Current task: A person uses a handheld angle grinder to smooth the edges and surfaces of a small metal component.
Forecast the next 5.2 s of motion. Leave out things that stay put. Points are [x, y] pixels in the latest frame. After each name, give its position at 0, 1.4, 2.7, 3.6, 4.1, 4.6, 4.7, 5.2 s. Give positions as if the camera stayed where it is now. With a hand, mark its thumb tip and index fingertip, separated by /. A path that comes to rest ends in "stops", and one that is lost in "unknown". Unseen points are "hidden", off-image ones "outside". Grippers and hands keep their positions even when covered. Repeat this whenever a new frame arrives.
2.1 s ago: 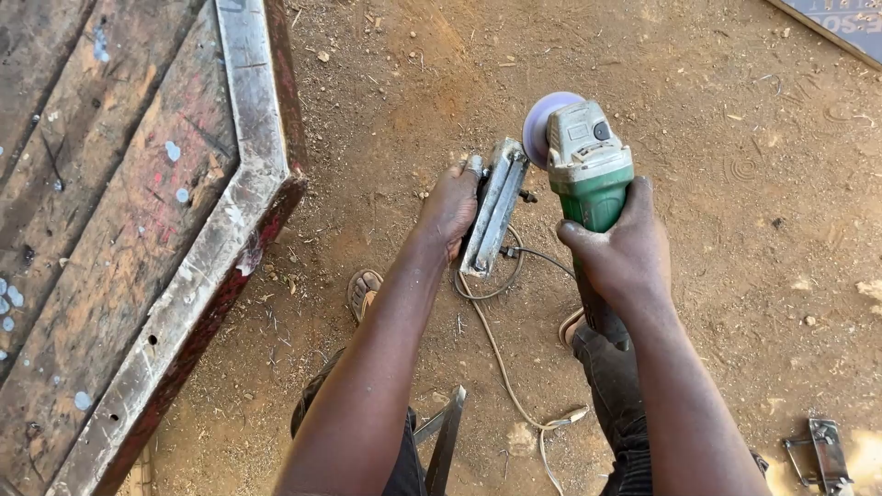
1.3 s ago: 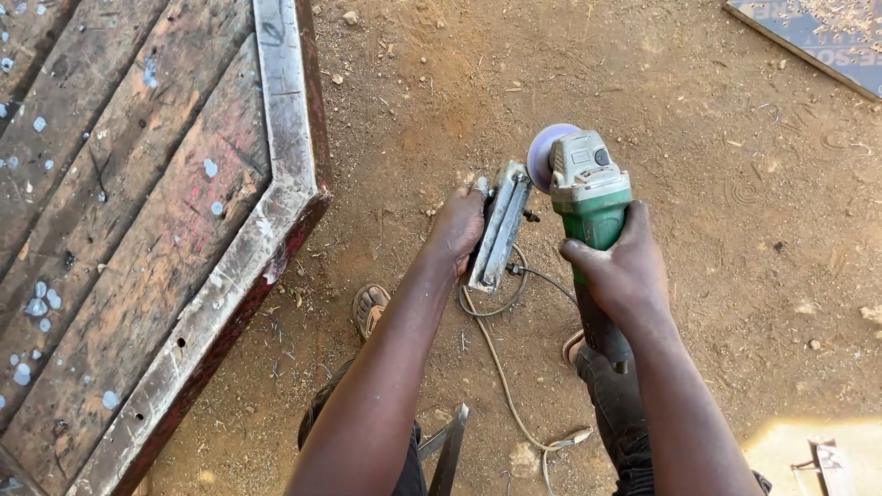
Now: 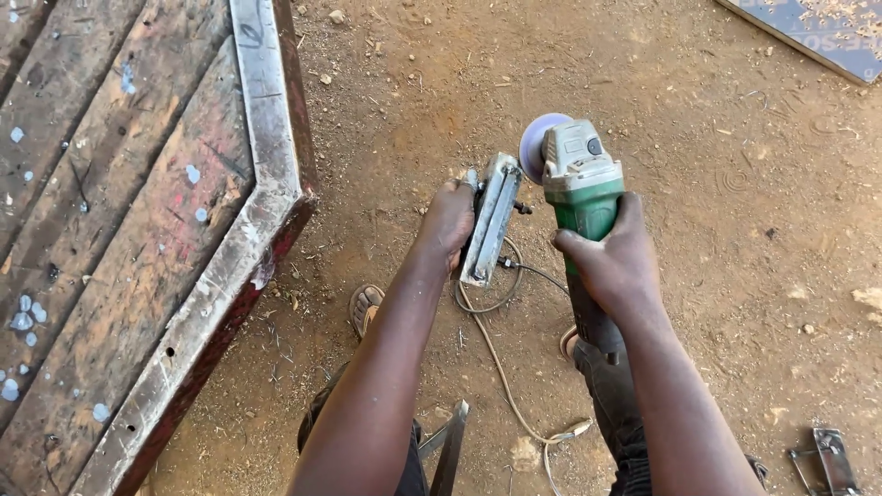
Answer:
green angle grinder: [586, 209] [592, 205] [567, 219] [568, 227] [575, 245] [551, 247] [558, 238] [604, 249]
silver metal bracket with rods: [489, 220] [483, 223] [465, 201] [443, 146] [435, 165] [427, 182] [408, 142] [466, 161]
left hand: [463, 186]/[471, 196] [469, 179]/[475, 189] [442, 172]/[445, 176] [422, 134]/[450, 131] unknown
right hand: [555, 238]/[602, 209] [566, 235]/[608, 207] [547, 257]/[584, 214] [557, 278]/[588, 209] [574, 291]/[588, 224] [558, 295]/[562, 227] [561, 288]/[565, 228] [583, 292]/[608, 246]

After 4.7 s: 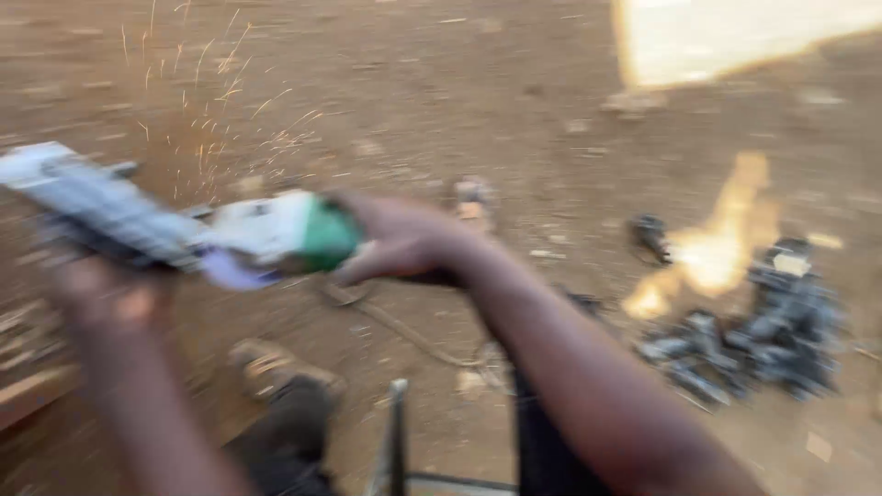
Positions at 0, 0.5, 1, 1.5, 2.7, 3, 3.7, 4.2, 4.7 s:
green angle grinder: [314, 231] [369, 214] [323, 223] [308, 224] [305, 232] [305, 238] [311, 238] [304, 239] [324, 179]
silver metal bracket with rods: [96, 209] [190, 194] [141, 222] [161, 243] [183, 244] [182, 246] [185, 242] [181, 247] [221, 237]
left hand: [68, 200]/[93, 168] [146, 203]/[157, 175] [93, 213]/[110, 194] [128, 208]/[158, 211] [164, 228]/[175, 216] [168, 227]/[178, 213] [173, 227]/[177, 204] [196, 225]/[202, 202] [179, 208]/[191, 202]
right hand: [341, 282]/[323, 213] [369, 269]/[377, 206] [324, 278]/[332, 219] [312, 280]/[311, 214] [319, 282]/[303, 219] [320, 290]/[302, 226] [318, 285]/[300, 216] [315, 285]/[300, 215] [309, 230]/[326, 165]

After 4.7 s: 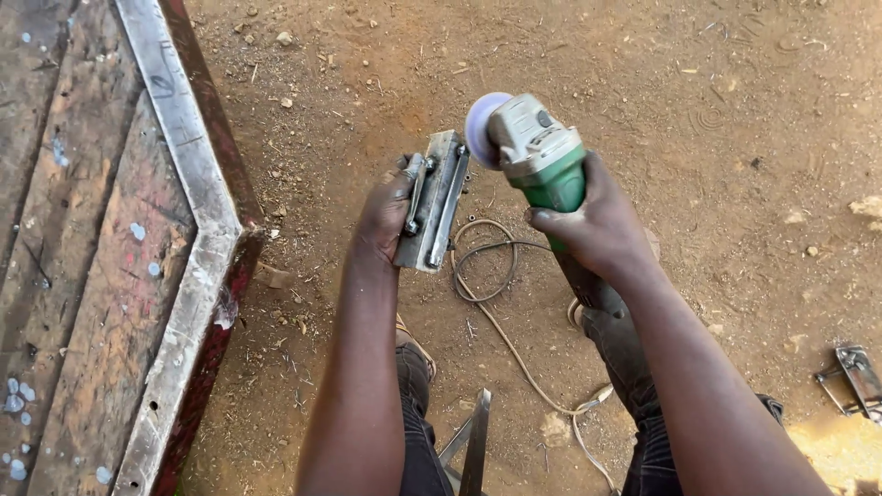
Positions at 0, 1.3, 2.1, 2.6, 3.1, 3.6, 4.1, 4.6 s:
green angle grinder: [551, 179] [548, 179] [547, 181] [554, 182] [576, 168] [555, 172] [551, 177] [570, 169]
silver metal bracket with rods: [434, 201] [444, 206] [469, 216] [468, 209] [463, 202] [464, 204] [464, 203] [454, 193]
left hand: [416, 169]/[425, 167] [433, 174]/[439, 168] [456, 177]/[467, 197] [456, 169]/[461, 199] [441, 166]/[455, 191] [447, 169]/[455, 205] [445, 162]/[454, 193] [429, 158]/[435, 175]
right hand: [524, 219]/[554, 168] [518, 214]/[558, 164] [521, 223]/[568, 182] [525, 219]/[574, 182] [545, 202]/[592, 174] [529, 213]/[575, 176] [521, 220]/[570, 180] [541, 205]/[589, 171]

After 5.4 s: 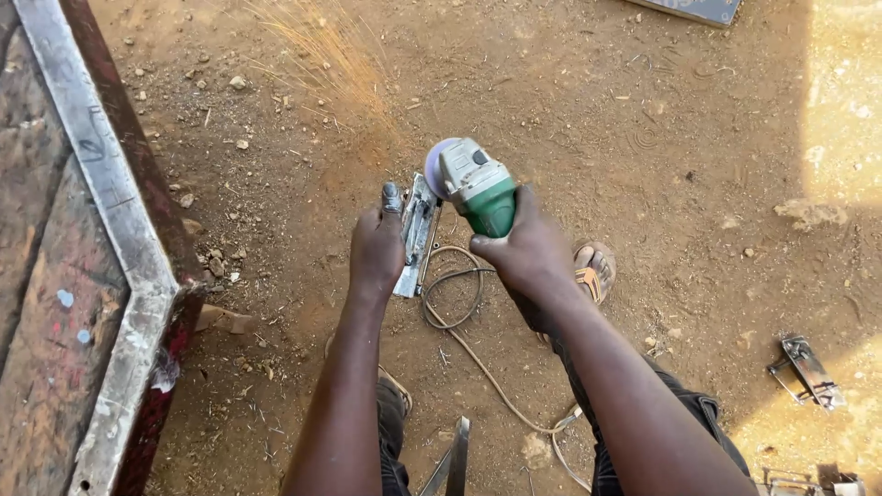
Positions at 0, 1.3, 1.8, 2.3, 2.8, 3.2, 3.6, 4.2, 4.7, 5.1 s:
green angle grinder: [489, 205] [469, 235] [475, 233] [476, 232] [469, 235] [469, 235] [467, 239] [465, 251] [502, 200] [516, 194]
silver metal bracket with rods: [418, 234] [383, 215] [388, 217] [386, 216] [377, 211] [375, 212] [375, 212] [354, 207] [419, 232] [427, 228]
left hand: [391, 200]/[409, 235] [321, 182]/[386, 193] [324, 185]/[392, 194] [311, 191]/[391, 196] [300, 192]/[376, 190] [290, 197]/[372, 192] [292, 192]/[375, 192] [266, 199]/[343, 188] [354, 191]/[426, 201] [366, 188]/[430, 204]
right hand: [460, 245]/[506, 204] [454, 281]/[485, 229] [458, 276]/[493, 221] [459, 278]/[493, 224] [454, 281]/[482, 226] [456, 281]/[483, 229] [455, 285]/[480, 226] [458, 297]/[477, 239] [481, 239]/[520, 199] [492, 232]/[531, 190]

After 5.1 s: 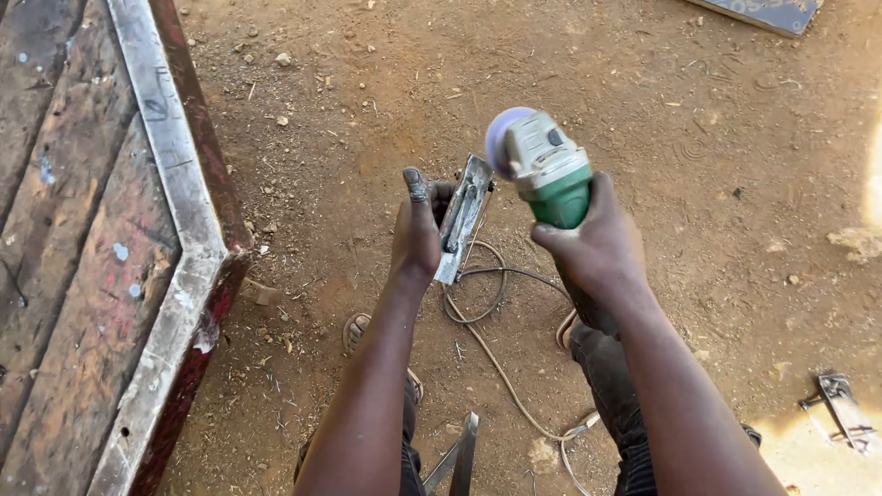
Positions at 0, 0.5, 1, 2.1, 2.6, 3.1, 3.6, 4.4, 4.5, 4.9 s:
green angle grinder: [558, 193] [563, 189] [535, 199] [527, 206] [530, 203] [509, 218] [678, 148] [543, 208] [546, 206] [577, 196]
silver metal bracket with rods: [463, 219] [432, 204] [447, 218] [447, 232] [451, 232] [443, 236] [446, 211] [445, 248] [443, 242] [437, 228]
left hand: [408, 173]/[467, 196] [421, 167]/[422, 178] [429, 190]/[448, 188] [407, 160]/[446, 182] [414, 162]/[458, 188] [400, 155]/[462, 176] [441, 192]/[432, 184] [448, 216]/[447, 233] [430, 209]/[444, 234] [468, 244]/[443, 262]
right hand: [529, 230]/[573, 191] [533, 220]/[576, 188] [512, 238]/[553, 194] [501, 242]/[542, 202] [506, 239]/[546, 203] [488, 253]/[525, 209] [637, 161]/[682, 138] [509, 218]/[540, 196] [510, 218]/[542, 199] [548, 201]/[576, 191]

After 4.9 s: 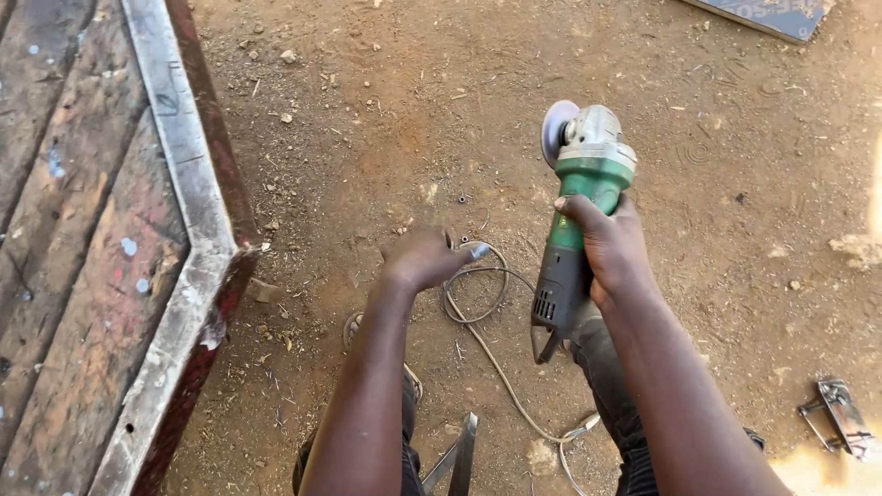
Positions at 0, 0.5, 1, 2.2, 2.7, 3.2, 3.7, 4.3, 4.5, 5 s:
green angle grinder: [586, 200] [560, 211] [535, 220] [526, 212] outside [552, 194] [501, 215] [512, 218] [512, 225] [532, 209]
silver metal bracket with rods: [445, 229] [436, 210] [437, 212] [417, 204] [443, 206] [444, 196] [418, 206] [424, 208] [419, 211] [430, 200]
left hand: [476, 246]/[449, 263] [404, 175]/[420, 196] [401, 186]/[417, 209] [398, 178]/[406, 190] [400, 182]/[403, 187] [398, 170]/[411, 184] [387, 171]/[399, 188] stops
right hand: [557, 204]/[584, 195] [529, 223]/[562, 205] [507, 241]/[537, 216] [507, 232]/[530, 198] outside [527, 229]/[564, 184] [476, 253]/[506, 207] [489, 257]/[516, 212] [492, 257]/[519, 213] [509, 241]/[540, 201]

